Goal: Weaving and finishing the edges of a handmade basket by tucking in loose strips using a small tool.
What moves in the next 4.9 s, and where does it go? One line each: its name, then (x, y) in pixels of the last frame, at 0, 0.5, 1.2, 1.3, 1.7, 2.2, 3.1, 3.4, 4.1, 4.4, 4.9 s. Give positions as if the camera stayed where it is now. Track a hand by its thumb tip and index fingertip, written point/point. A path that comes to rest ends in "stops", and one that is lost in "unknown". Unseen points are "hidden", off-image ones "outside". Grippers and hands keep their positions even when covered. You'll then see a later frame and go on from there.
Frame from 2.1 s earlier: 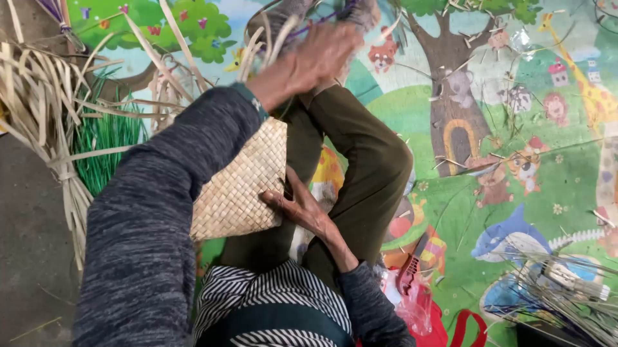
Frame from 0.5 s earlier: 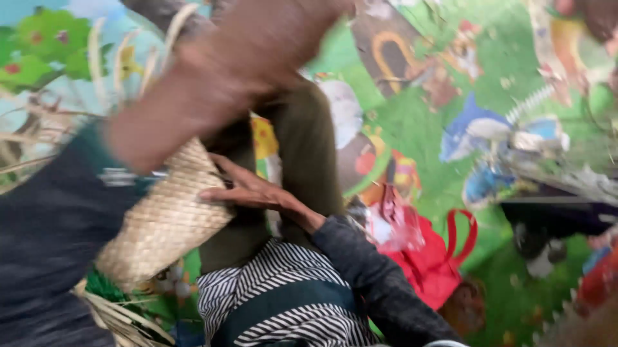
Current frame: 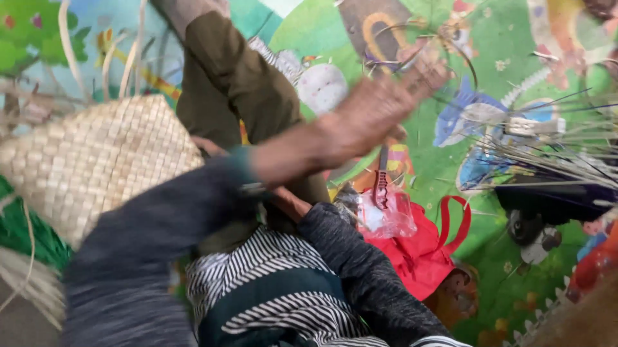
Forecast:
woven straw basket: (101, 159) (164, 145) (168, 149) (170, 149) (163, 157) (155, 151) (283, 152) (290, 155) (306, 158) (310, 156) (283, 150)
wire hoop with purple crossbar: (420, 66) (473, 138) stops
left hand: (385, 113)/(449, 65) (5, 138)/outside (59, 229)/(2, 180) (35, 224)/(5, 155) (80, 125)/(84, 84) (49, 106)/(82, 104) (216, 113)/(261, 113) (225, 124)/(271, 119) (239, 126)/(281, 122) (248, 131)/(286, 123) (185, 128)/(229, 112)
right hand: (252, 169)/(253, 162) (224, 163)/(226, 130) (222, 164)/(229, 132) (222, 165)/(229, 131) (228, 166)/(230, 133) (233, 142)/(225, 125) (351, 156)/(340, 159) (352, 159)/(347, 143) (369, 173)/(370, 156) (381, 178)/(375, 168) (353, 178)/(359, 150)

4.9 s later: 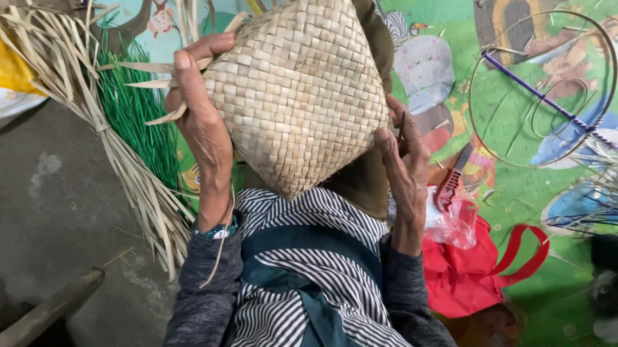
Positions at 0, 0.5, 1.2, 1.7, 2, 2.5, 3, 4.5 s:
woven straw basket: (297, 96) (325, 96) (348, 57) (323, 56) (325, 45) (317, 57) (298, 79) (307, 64)
left hand: (179, 64)/(234, 49) (288, 200)/(252, 48) (286, 111)/(268, 61) (279, 128)/(298, 128) (282, 134)/(303, 124) (334, 108)/(337, 96) (235, 115)/(253, 93) (205, 66)/(228, 59)
right hand: (378, 133)/(388, 101) (412, 108)/(405, 84) (429, 103)/(438, 86) (520, 151)/(517, 142) (555, 190)/(539, 137) (289, 93)/(269, 66) (270, 171)/(281, 139) (326, 200)/(334, 195)

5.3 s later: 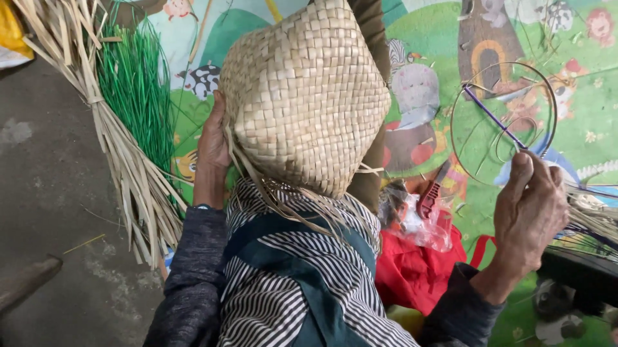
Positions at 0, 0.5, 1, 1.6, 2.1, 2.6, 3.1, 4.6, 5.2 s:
woven straw basket: (304, 98) (294, 95) (294, 88) (338, 85) (339, 95) (340, 99) (328, 99) (333, 103) (324, 106)
small metal weaving tool: hidden hidden hidden (369, 125) hidden hidden hidden (347, 113) (340, 116)
left hand: (217, 96)/(240, 88) (203, 88)/(226, 75) (255, 88)/(263, 61) (310, 96)/(258, 52) (348, 116)/(359, 96) (345, 82)/(345, 76) (343, 82)/(335, 56) (335, 83)/(350, 71) (327, 93)/(340, 68)
right hand: (521, 154)/(517, 154) (534, 175)/(540, 156) (403, 124)/(401, 99) (361, 135)/(367, 131) (412, 135)/(405, 131) (494, 156)/(477, 175) (350, 160)/(346, 132) (364, 136)/(353, 118) (353, 128)/(350, 122)

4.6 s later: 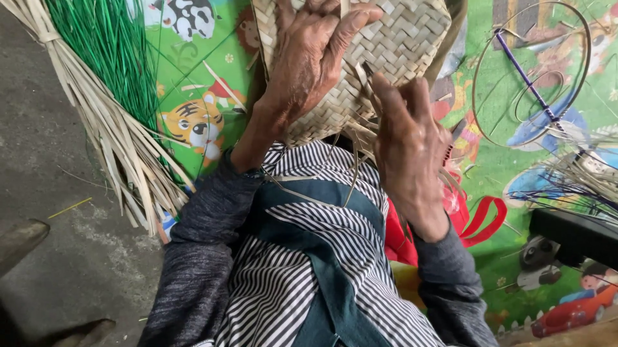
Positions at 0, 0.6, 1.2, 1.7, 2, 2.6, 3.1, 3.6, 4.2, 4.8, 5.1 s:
woven straw basket: (352, 58) (339, 60) (338, 59) (343, 59) (344, 60) (343, 61) (347, 63) (343, 66) (343, 69) (350, 67) (348, 63)
small metal weaving tool: (369, 71) (360, 74) (355, 74) (360, 78) (359, 78) (360, 78) (367, 79) (371, 82) (382, 79) (390, 74) (399, 79)
left hand: (356, 29)/(379, 12) (344, 42)/(364, 6) outside (326, 25)/(301, 32) (337, 41)/(304, 41) (333, 34)/(307, 36) (330, 24)/(306, 23) (328, 27)/(310, 25) (367, 55)/(351, 54) (361, 39)/(354, 46) (353, 37)/(331, 36)
right hand: (388, 103)/(376, 78) (375, 91)/(372, 83) (360, 89)/(360, 77) (362, 91)/(372, 88) (361, 89)/(375, 89) (361, 89)/(379, 91) (366, 88)/(387, 90) (360, 89)/(398, 94) (362, 85)/(399, 90) (373, 84)/(403, 94) (403, 98)/(403, 85)

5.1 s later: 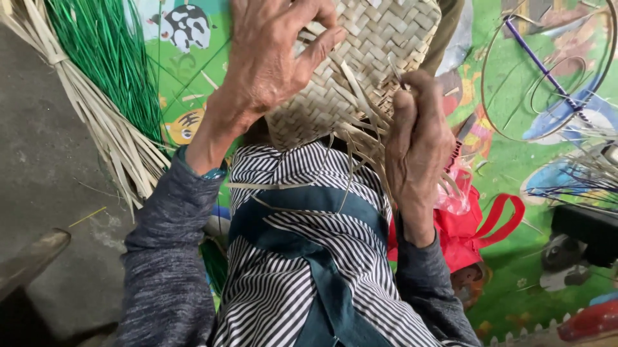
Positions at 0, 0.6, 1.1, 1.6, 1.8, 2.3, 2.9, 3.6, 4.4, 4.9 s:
woven straw basket: (343, 60) (343, 61) (336, 62) (337, 63) (345, 64) (339, 63) (335, 48) (340, 51) (339, 59) (346, 65)
small metal weaving tool: (397, 73) (370, 76) (377, 86) (383, 96) (387, 100) (399, 112) (377, 85) (360, 81) (498, 173) (535, 211)
left hand: (347, 33)/(324, 33) (345, 27)/(327, 31) (340, 43)/(330, 38) (338, 48)/(329, 40) (337, 69)/(331, 48) (317, 62)/(319, 44) (300, 49)/(262, 7) (324, 27)/(305, 31) (316, 51)/(320, 32) (326, 54)/(321, 39)
right hand: (402, 92)/(403, 79) (381, 84)/(388, 100) (357, 59)/(385, 95) (366, 83)/(386, 109) (383, 92)/(408, 121) (382, 103)/(387, 95) (363, 65)/(367, 80) (353, 83)/(362, 83) (462, 159)/(459, 166) (505, 201)/(496, 200)

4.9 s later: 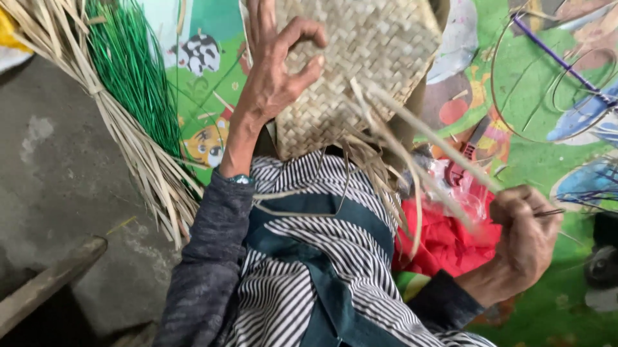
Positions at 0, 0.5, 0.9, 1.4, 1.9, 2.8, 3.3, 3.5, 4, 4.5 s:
small metal weaving tool: (547, 213) (487, 161) (416, 97) (380, 85) (382, 87) (375, 82) (366, 81) (369, 80) (370, 85) (371, 86)
left hand: (325, 56)/(320, 41) (341, 94)/(331, 57) (343, 39)/(327, 38) (330, 22)/(312, 21) (326, 32)/(312, 34) (327, 44)/(311, 47) outside/(249, 8) unknown
right hand: (515, 202)/(505, 202) (490, 176)/(497, 161) (431, 136)/(431, 97) (402, 128)/(394, 94) (407, 125)/(393, 97) (383, 97)/(388, 97) (372, 100)/(381, 93) (373, 98)/(384, 92) (373, 95)/(386, 97) (372, 94)/(391, 97)

